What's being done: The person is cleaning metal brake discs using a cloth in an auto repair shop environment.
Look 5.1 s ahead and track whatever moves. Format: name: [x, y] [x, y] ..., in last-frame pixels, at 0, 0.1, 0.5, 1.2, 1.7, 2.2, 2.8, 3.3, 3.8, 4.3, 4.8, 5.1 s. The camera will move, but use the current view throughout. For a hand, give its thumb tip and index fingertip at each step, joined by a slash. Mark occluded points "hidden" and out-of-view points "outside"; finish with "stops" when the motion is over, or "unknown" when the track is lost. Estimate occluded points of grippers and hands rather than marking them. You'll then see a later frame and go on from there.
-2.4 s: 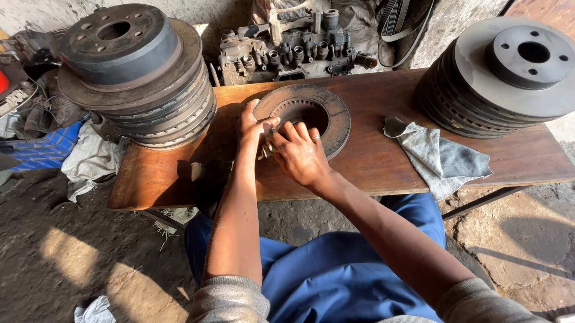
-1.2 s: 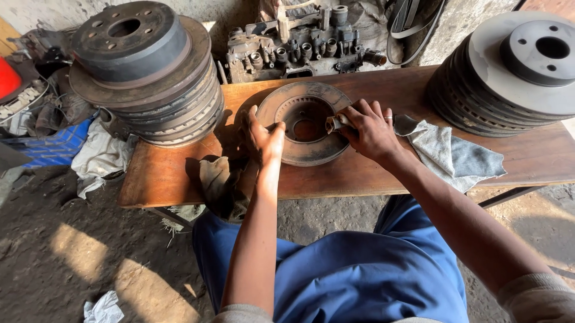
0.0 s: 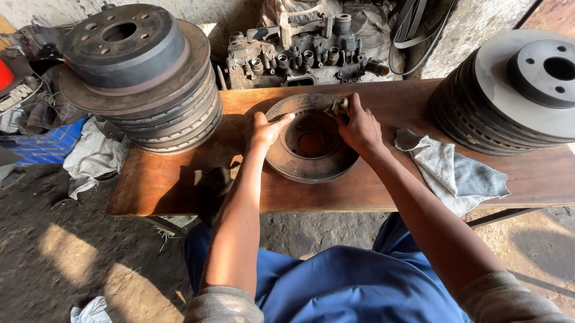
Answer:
rusty vented brake disc: [312, 136] [311, 136] [305, 113] [317, 117] [323, 123] [319, 120] [323, 118] [326, 118] [323, 118] [327, 116] [324, 115] [323, 115]
dirty beige rag: [339, 108] [337, 106] [333, 84] [383, 99] [394, 95] [393, 88] [412, 107] [366, 112] [362, 125] [330, 129] [299, 131] [304, 134]
left hand: [291, 115]/[270, 121] [289, 115]/[270, 122] [285, 96]/[264, 99] [300, 107]/[279, 103] [319, 97]/[306, 103] [333, 75]/[321, 97] [340, 75]/[327, 95] [343, 74]/[333, 92] [343, 63]/[319, 91] [353, 66]/[326, 90] [340, 64]/[319, 91] [341, 64]/[318, 91]
right hand: [337, 113]/[348, 105] [336, 110]/[353, 94] [333, 92]/[349, 71] [397, 99]/[395, 93] [399, 88]/[393, 83] [398, 80]/[390, 92] [419, 101]/[435, 109] [345, 137]/[341, 130] [344, 141]/[329, 124] [326, 147]/[320, 135] [298, 144]/[298, 135] [312, 118]/[307, 111]

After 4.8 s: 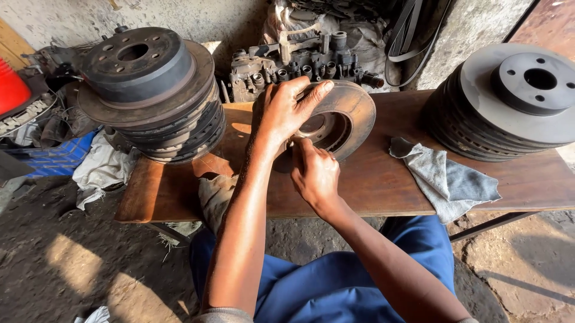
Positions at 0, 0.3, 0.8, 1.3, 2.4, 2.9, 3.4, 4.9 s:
dirty beige rag: [297, 142] [302, 144] [338, 128] [353, 143] [297, 144] [291, 144] [299, 146] [294, 158]
left hand: [332, 80]/[314, 104] [333, 80]/[313, 104] [322, 77]/[306, 98] [322, 77]/[310, 100] [314, 73]/[299, 96] [314, 78]/[306, 91] [312, 78]/[296, 95] [316, 78]/[291, 96]
right hand: [296, 154]/[297, 145] [310, 129]/[305, 123] [340, 135]/[349, 126] [317, 149]/[315, 147] [303, 150]/[303, 144] [297, 136]/[301, 128] [311, 157]/[291, 143] [300, 176]/[290, 148]

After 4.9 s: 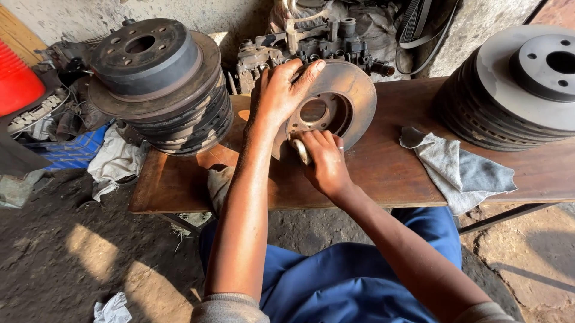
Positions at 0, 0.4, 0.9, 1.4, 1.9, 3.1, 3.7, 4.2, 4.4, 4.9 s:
dirty beige rag: [301, 149] [317, 144] [305, 142] [294, 143] [325, 152] [362, 96] [353, 123] [332, 120] [330, 118] [305, 127]
left hand: [322, 65]/[297, 84] [320, 65]/[291, 85] [317, 68]/[301, 61] [316, 67]/[299, 60] [307, 72]/[297, 89] [300, 96]/[294, 100] [340, 71]/[322, 74] [339, 70]/[315, 78] [339, 70]/[313, 81] [334, 70]/[312, 79]
right hand: [307, 167]/[297, 138] [312, 146]/[315, 143] [308, 146]/[307, 129] [302, 148]/[289, 132] [320, 150]/[320, 143] [341, 105]/[370, 68] [350, 116]/[346, 110] [341, 126]/[329, 113] [334, 123]/[324, 116] [315, 136]/[312, 126]

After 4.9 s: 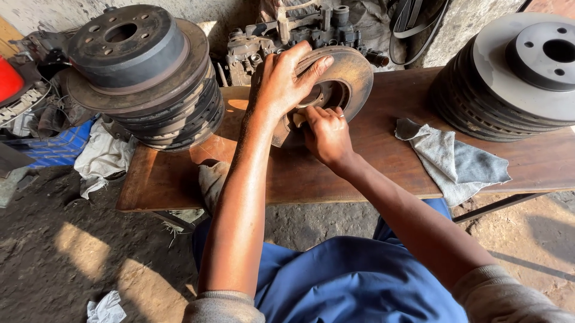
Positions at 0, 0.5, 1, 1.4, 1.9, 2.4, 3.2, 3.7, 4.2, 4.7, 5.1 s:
dirty beige rag: [299, 120] [297, 137] [320, 120] [298, 122] [299, 139] [304, 150] [305, 150] [329, 142] [344, 150] [292, 143] [317, 159]
left hand: [329, 60]/[306, 69] [327, 64]/[309, 43] [328, 64]/[305, 70] [329, 63]/[307, 69] [328, 66]/[308, 45] [327, 64]/[308, 45] [331, 64]/[313, 45] [333, 62]/[310, 68] [331, 61]/[305, 69] [327, 65]/[308, 46] [314, 66]/[296, 44]
right hand: [310, 130]/[306, 119] [307, 139]/[291, 109] [328, 135]/[315, 117] [307, 125]/[305, 121] [316, 107]/[318, 102] [310, 124]/[315, 114] [293, 118]/[293, 104] [329, 132]/[319, 116] [297, 125]/[296, 117] [306, 98]/[308, 98] [322, 114]/[345, 120]

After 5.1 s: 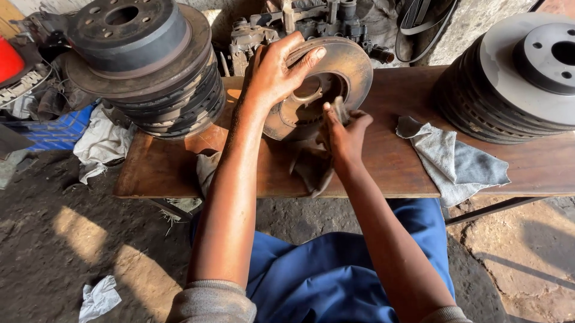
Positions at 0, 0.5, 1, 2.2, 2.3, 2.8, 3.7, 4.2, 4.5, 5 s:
dirty beige rag: [318, 153] [329, 148] [348, 88] [331, 94] [329, 95] [345, 130] [331, 92] [344, 112] [332, 126] [323, 127]
left hand: [320, 55]/[302, 32] [308, 66]/[286, 40] [274, 93]/[269, 90] [350, 49]/[339, 35] [350, 49]/[336, 36] [346, 48]/[335, 24] [343, 47]/[328, 35] [342, 48]/[329, 30] [330, 48]/[318, 26] [331, 45]/[319, 34]
right hand: [325, 106]/[349, 113] [322, 104]/[355, 105] [332, 86]/[368, 53] [332, 120]/[324, 93] [332, 123]/[323, 98] [310, 127]/[310, 119] [332, 115]/[324, 104] [312, 117]/[310, 106] [297, 119]/[301, 111] [333, 118]/[328, 119]

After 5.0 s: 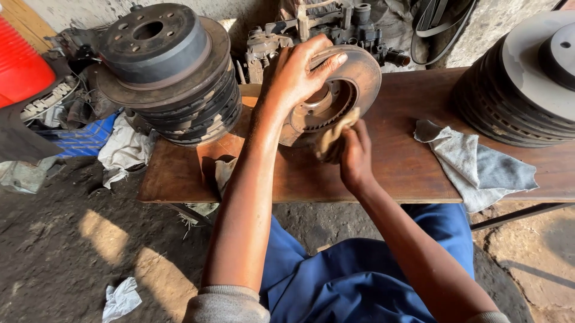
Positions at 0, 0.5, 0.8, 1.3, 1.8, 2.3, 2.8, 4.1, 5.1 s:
dirty beige rag: [336, 136] [338, 106] [334, 108] [307, 132] [290, 147] [313, 149] [299, 150] [311, 149] [356, 142]
left hand: [344, 58]/[332, 46] [344, 60]/[329, 36] [345, 62]/[331, 38] [339, 61]/[323, 44] [344, 59]/[329, 37] [342, 60]/[325, 34] [334, 57]/[321, 38] [333, 54]/[316, 35] [290, 88]/[287, 83]
right hand: [346, 127]/[341, 129] [346, 126]/[333, 119] [341, 130]/[324, 109] [306, 128]/[310, 110] [302, 118]/[305, 113] [325, 133]/[311, 116] [303, 125]/[300, 111] [323, 132]/[322, 124] [344, 100]/[375, 88]

